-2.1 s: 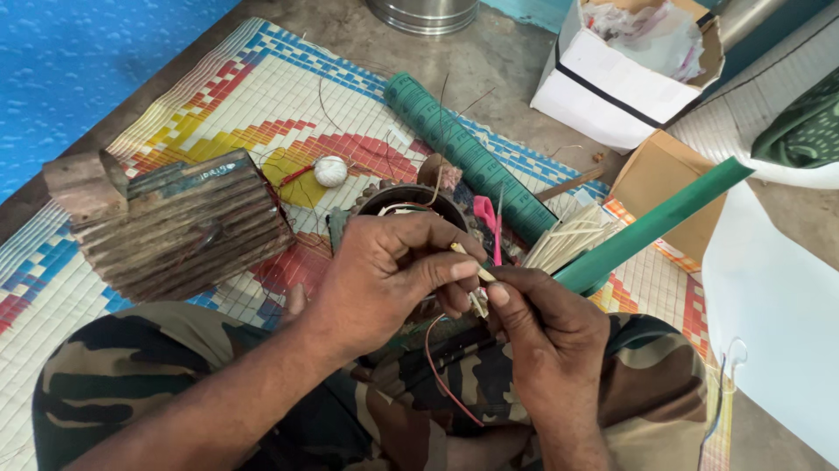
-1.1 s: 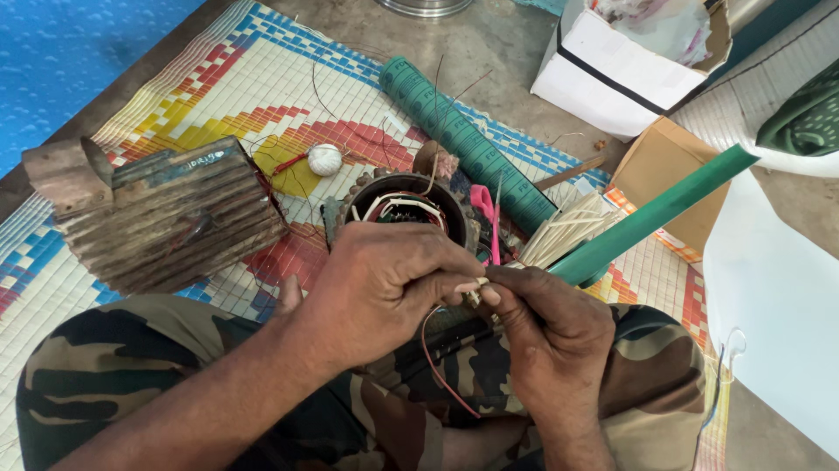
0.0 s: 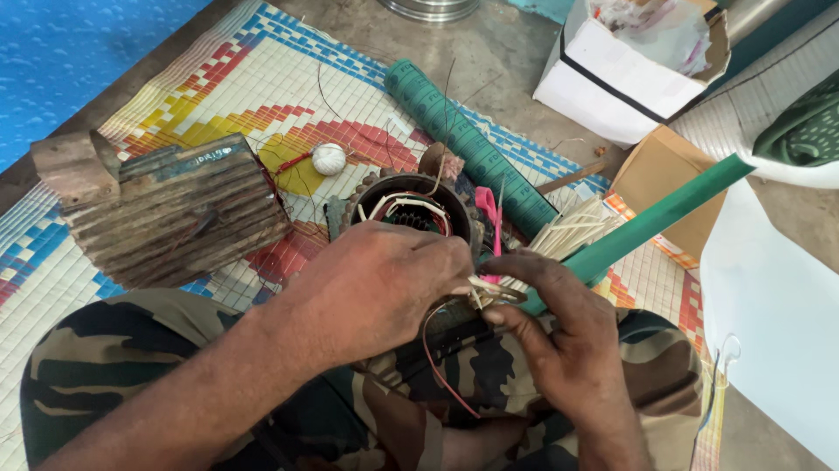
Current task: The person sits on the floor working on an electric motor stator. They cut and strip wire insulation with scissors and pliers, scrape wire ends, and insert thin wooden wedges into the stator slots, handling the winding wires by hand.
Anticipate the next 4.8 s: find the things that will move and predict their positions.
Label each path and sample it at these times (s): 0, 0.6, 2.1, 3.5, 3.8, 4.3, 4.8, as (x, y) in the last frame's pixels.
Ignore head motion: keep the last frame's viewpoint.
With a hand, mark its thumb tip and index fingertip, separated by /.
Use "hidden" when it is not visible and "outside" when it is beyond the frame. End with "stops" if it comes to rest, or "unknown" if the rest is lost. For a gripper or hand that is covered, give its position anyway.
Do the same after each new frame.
cream insulation sleeve on yellow wire: (482, 287) (472, 290) (442, 375) (439, 394) (427, 387) (423, 377) (425, 369)
bundle of cream sleeves: (566, 235) (566, 235) (566, 235) (566, 235) (566, 235) (528, 271) (566, 175)
long green plastic strip: (649, 225) (649, 225) (649, 225) (649, 225) (649, 225) (649, 225) (627, 231)
left hand: (456, 293)/(450, 278) (462, 289)/(450, 270) outside outside outside (435, 332)/(413, 311) (444, 302)/(410, 290)
right hand: (496, 298)/(499, 276) (476, 309)/(486, 279) (444, 368)/(427, 383) (438, 321)/(430, 339) (442, 354)/(428, 371) (560, 260)/(522, 232) (574, 185)/(558, 160)

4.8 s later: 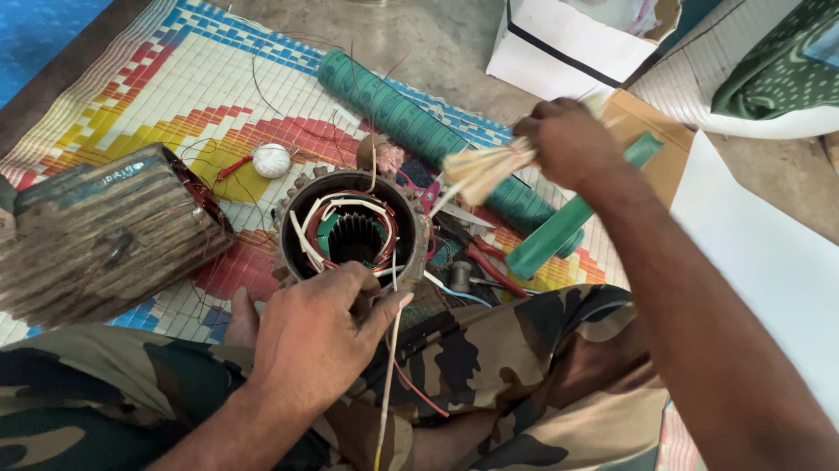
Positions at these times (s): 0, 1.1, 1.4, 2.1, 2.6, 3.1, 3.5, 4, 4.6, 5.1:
cream insulation sleeve on yellow wire: (389, 373) (382, 376) (391, 370) (397, 284) (407, 301) stops
bundle of cream sleeves: (522, 153) (476, 142) stops
single thin cream sleeve: hidden hidden hidden (492, 224) (487, 206) (487, 202) (495, 193) (494, 194) (479, 182) (460, 198)
long green plastic strip: (583, 207) (624, 214) (626, 219) (615, 234) stops
left hand: (403, 301)/(368, 292) (385, 302)/(364, 294) (387, 296)/(371, 280) (397, 302)/(392, 281) (400, 301)/(402, 286) (401, 302)/(403, 288) stops
right hand: (536, 160)/(518, 137) (471, 228)/(478, 231) (478, 211)/(489, 219) (472, 256)/(466, 244) (451, 238)/(454, 223) (445, 241)/(450, 228) (447, 238)/(451, 224) (444, 238)/(449, 225) (431, 260)/(426, 243) (418, 261)/(426, 274)

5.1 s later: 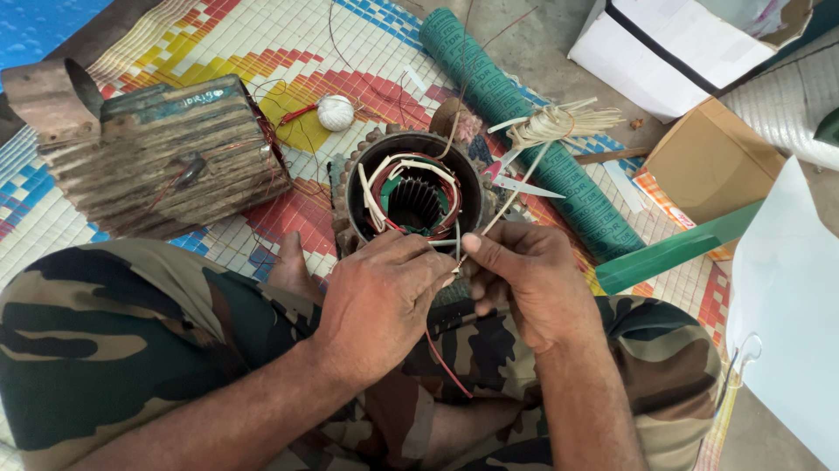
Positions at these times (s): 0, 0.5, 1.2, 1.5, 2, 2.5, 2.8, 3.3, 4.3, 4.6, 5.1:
cream insulation sleeve on yellow wire: (450, 279) (447, 273) (444, 265) (446, 265) (451, 266) (392, 292) (392, 292) (342, 323) (340, 313) (366, 323) (404, 337)
bundle of cream sleeves: (553, 124) (553, 124) (553, 124) (553, 124) (667, 176) (635, 218) stops
pink-handled scissors: (498, 179) (498, 179) (498, 179) (501, 179) (625, 290) (527, 328) (530, 335) (563, 323) (542, 309) (579, 235) (547, 254)
single thin cream sleeve: (522, 183) (505, 194) (529, 186) (494, 192) (513, 166) (509, 165) (509, 165) (510, 163) hidden hidden hidden
left hand: (448, 280)/(449, 269) (450, 278)/(449, 268) (447, 274)/(440, 260) (452, 278)/(445, 259) (462, 272)/(453, 235) (553, 348)/(557, 337) (545, 369)/(547, 347) (469, 267)/(457, 241) (467, 254)/(457, 241) (459, 249)/(431, 249) (454, 246)/(427, 261)
right hand: (469, 240)/(473, 254) (457, 246)/(466, 261) (496, 225)/(485, 246) (479, 189)/(477, 180) (624, 302)/(627, 296) (569, 355)/(549, 350) (550, 408)/(512, 376) (535, 393)/(526, 362) (512, 353)/(510, 350) (553, 269)/(553, 260) (473, 281)/(448, 285)

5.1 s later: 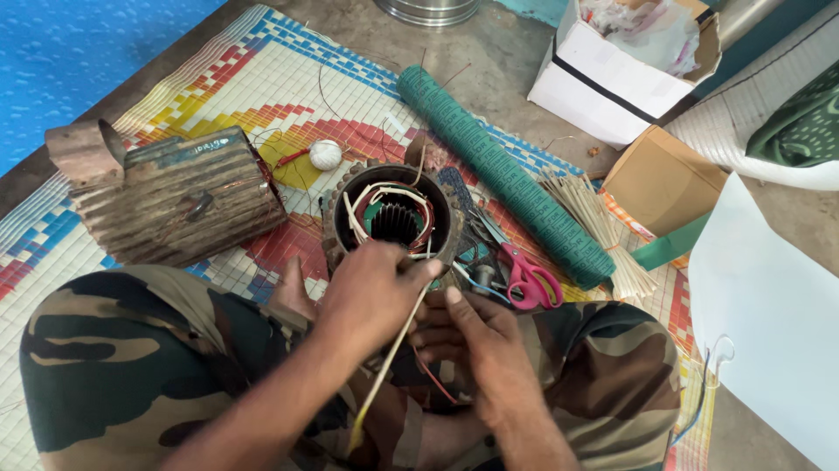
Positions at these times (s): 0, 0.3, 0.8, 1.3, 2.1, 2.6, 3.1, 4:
cream insulation sleeve on yellow wire: (393, 351) (412, 344) (438, 360) (446, 365) (453, 365) (454, 355) (458, 369) (454, 326)
left hand: (434, 264)/(412, 281) (392, 391)/(400, 397) (429, 463)/outside outside outside outside/(451, 469) outside/(447, 469) outside
right hand: (455, 297)/(434, 303) (442, 301)/(414, 297) (443, 298)/(424, 305) (434, 294)/(439, 304) (453, 296)/(436, 310) (461, 298)/(444, 318) (440, 309)/(436, 318) (452, 312)/(436, 334)

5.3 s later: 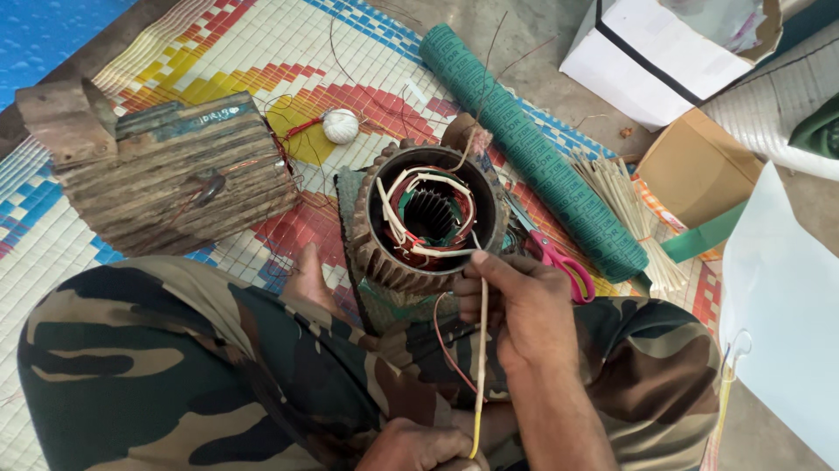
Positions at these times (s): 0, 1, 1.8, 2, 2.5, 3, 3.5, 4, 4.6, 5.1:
cream insulation sleeve on yellow wire: (482, 338) (487, 333) (511, 257) (508, 264) (530, 314) (499, 263) (496, 264) (521, 312) (495, 335) (478, 309)
left hand: (470, 470)/(463, 468) (484, 464)/(483, 463) (487, 263)/(489, 251) (487, 267)/(486, 257) (486, 265)/(479, 256) (485, 262)/(487, 248) (485, 264)/(489, 253) (486, 262)/(488, 250) (495, 315)/(508, 316) (476, 281)/(500, 291)
right hand: (479, 256)/(469, 269) (492, 256)/(484, 271) (509, 273)/(512, 267) (505, 279)/(506, 271) (509, 273)/(494, 284) (503, 270)/(508, 266) (503, 268)/(507, 269) (509, 255)/(504, 281) (511, 401)/(488, 408) (498, 409)/(490, 435)

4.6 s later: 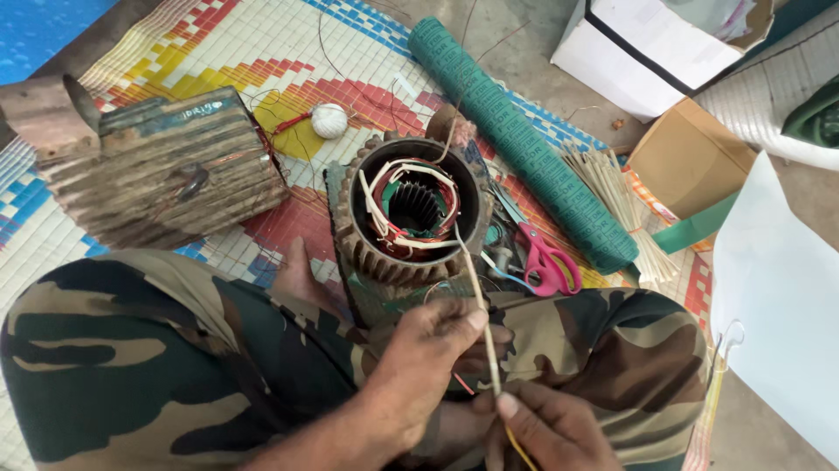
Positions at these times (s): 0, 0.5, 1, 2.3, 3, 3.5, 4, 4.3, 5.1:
cream insulation sleeve on yellow wire: (485, 327) (469, 302) (467, 286) (535, 218) (524, 153) (511, 148) (484, 150) (454, 156) (429, 226)
left hand: (483, 307)/(497, 308) (465, 274)/(489, 283) (458, 258)/(480, 262) (478, 283)/(479, 283) (516, 299)/(528, 297) (524, 308)/(535, 304) (457, 261)/(461, 252) (452, 136)/(460, 123) (421, 234)/(428, 219)
right hand: (502, 393)/(480, 400) (490, 401)/(482, 427) (494, 400)/(483, 428) (502, 284)/(498, 266) (499, 234)/(492, 222) (500, 246)/(477, 231) (492, 235)/(478, 224) (465, 228)/(461, 228) (481, 265)/(480, 272)

